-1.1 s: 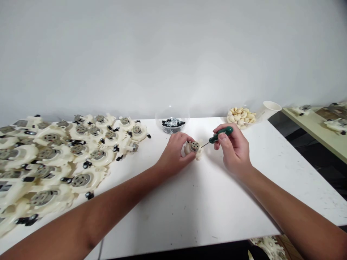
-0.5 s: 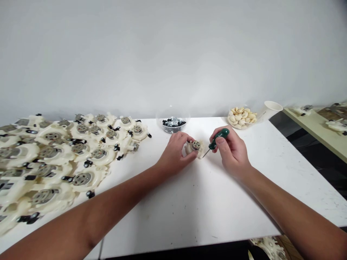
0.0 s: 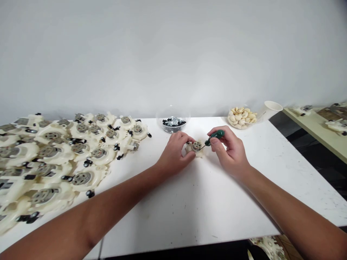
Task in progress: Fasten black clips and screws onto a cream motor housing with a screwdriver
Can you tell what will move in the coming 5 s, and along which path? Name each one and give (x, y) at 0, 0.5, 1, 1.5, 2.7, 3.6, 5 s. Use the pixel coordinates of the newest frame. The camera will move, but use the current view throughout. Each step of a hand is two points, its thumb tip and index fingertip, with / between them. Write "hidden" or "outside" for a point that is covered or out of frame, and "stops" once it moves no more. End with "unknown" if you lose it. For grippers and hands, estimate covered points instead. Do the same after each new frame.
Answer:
green-handled screwdriver: (212, 139) (213, 140) (213, 139) (213, 139) (215, 138) (215, 138) (220, 133)
right hand: (211, 140)/(209, 137) (212, 139)/(211, 137) (213, 139)/(211, 136) (214, 139)/(212, 137) (215, 136)/(213, 135) (215, 136)/(213, 134) (224, 131)/(219, 129)

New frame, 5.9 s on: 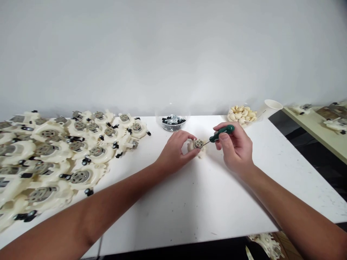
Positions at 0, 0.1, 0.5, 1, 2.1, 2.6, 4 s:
green-handled screwdriver: (217, 136) (219, 134) (222, 130) (219, 132) (218, 132) (222, 130) (218, 137)
left hand: (199, 150)/(197, 142) (199, 148)/(198, 142) (196, 144)/(200, 141) (205, 157)/(200, 135) (205, 161)/(200, 137) (205, 160)/(199, 137) (185, 134)/(191, 132)
right hand: (221, 134)/(216, 131) (223, 132)/(217, 130) (227, 123)/(223, 129) (223, 124)/(220, 129) (221, 126)/(217, 129) (226, 122)/(221, 128) (222, 129)/(216, 132)

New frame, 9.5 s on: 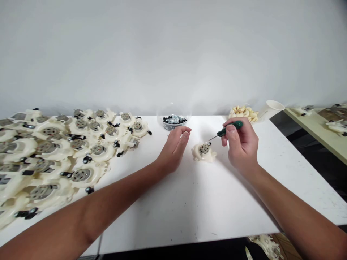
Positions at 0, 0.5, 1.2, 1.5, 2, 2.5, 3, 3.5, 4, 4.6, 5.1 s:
green-handled screwdriver: (225, 131) (222, 134) (227, 139) (225, 138) (237, 133) (223, 138) (235, 129) (224, 136) (224, 137) (219, 135) (223, 126)
right hand: (229, 127)/(224, 128) (224, 129)/(221, 131) (229, 129)/(224, 137) (226, 131)/(221, 136) (236, 127)/(232, 132) (224, 133)/(220, 136) (233, 132)/(230, 128) (225, 131)/(221, 134) (222, 132)/(219, 134) (221, 128)/(219, 132) (219, 125)/(226, 122)

